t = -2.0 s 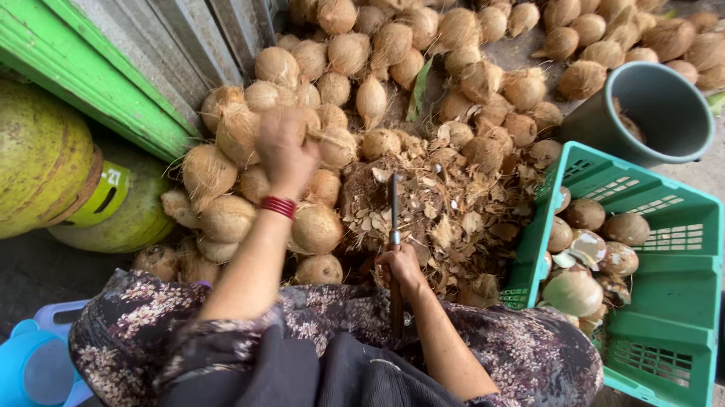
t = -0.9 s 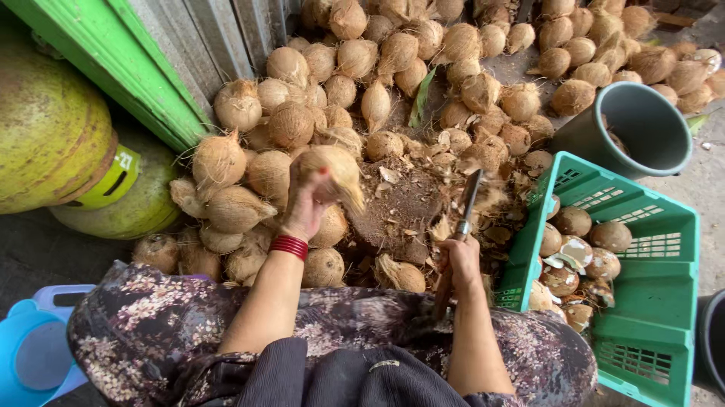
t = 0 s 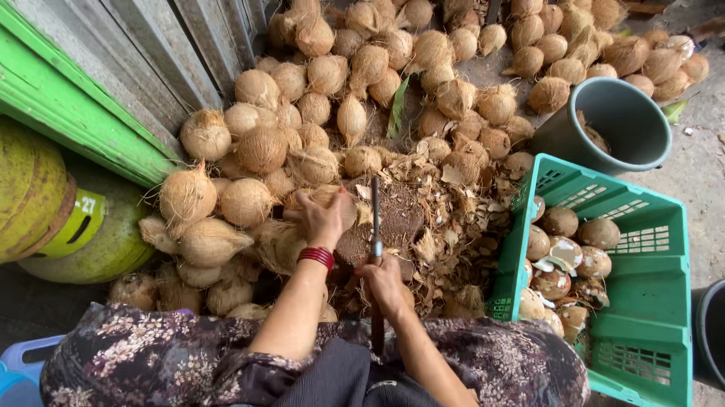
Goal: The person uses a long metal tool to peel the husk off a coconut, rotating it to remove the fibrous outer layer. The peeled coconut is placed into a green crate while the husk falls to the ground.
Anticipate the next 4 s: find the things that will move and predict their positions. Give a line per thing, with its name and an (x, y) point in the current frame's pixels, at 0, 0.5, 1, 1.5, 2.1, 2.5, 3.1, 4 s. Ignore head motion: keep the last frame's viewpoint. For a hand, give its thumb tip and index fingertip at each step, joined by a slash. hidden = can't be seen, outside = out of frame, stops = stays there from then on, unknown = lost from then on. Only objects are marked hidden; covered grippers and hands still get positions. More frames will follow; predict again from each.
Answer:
long metal cleaver with dark handle: (376, 249) (366, 251) (368, 258) (363, 256) (362, 254) (360, 257) (366, 261) (371, 258)
left hand: (348, 188)/(307, 189) (368, 219)/(329, 191) (329, 234)/(329, 183) (337, 225)/(324, 183) (331, 228)/(319, 184) (334, 228)/(319, 185) (349, 239)/(324, 186) (347, 243)/(330, 189)
right hand: (361, 268)/(367, 264) (356, 278)/(360, 277) (358, 277)/(365, 273) (352, 266)/(355, 261) (350, 272)/(356, 267) (345, 284)/(351, 279) (360, 286)/(365, 281) (349, 276)/(357, 275)

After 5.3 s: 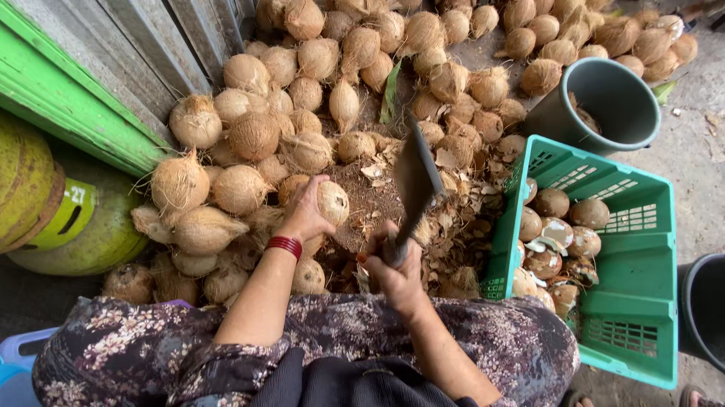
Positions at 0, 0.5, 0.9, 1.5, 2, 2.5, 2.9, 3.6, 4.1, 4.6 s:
long metal cleaver with dark handle: (400, 235) (391, 239) (384, 234) (364, 242) (375, 236) (376, 234) (364, 241) (385, 241) (366, 240) (372, 240)
right hand: (370, 266)/(375, 260) (362, 264)/(367, 260) (366, 265)/(369, 260) (353, 266)/(357, 264) (363, 266)/(367, 264) (361, 260)/(365, 255) (355, 267)/(360, 263) stops

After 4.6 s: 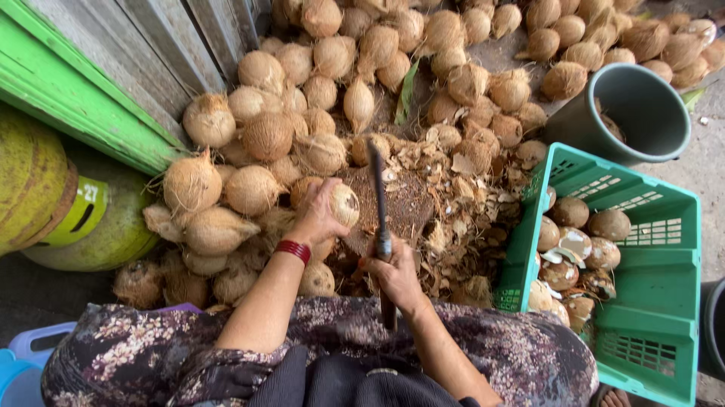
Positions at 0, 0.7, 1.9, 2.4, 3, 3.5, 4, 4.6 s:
long metal cleaver with dark handle: (384, 240) (388, 233) (389, 239) (387, 249) (373, 248) stops

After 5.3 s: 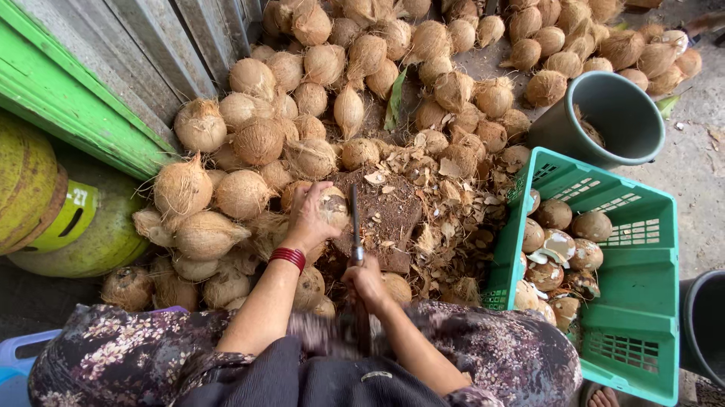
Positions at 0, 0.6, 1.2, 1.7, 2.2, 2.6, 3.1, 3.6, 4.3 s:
long metal cleaver with dark handle: (358, 253) (364, 252) (382, 244) (373, 253) (370, 244) (375, 247) (360, 246) (353, 247) (373, 235)
right hand: (348, 271)/(351, 266) (356, 269)/(358, 265) (361, 267)/(367, 268) (357, 271)/(361, 269) (362, 266)/(364, 264) (360, 265)/(364, 261) (349, 267)/(351, 262) (344, 269)/(349, 266) (355, 257)/(360, 256)

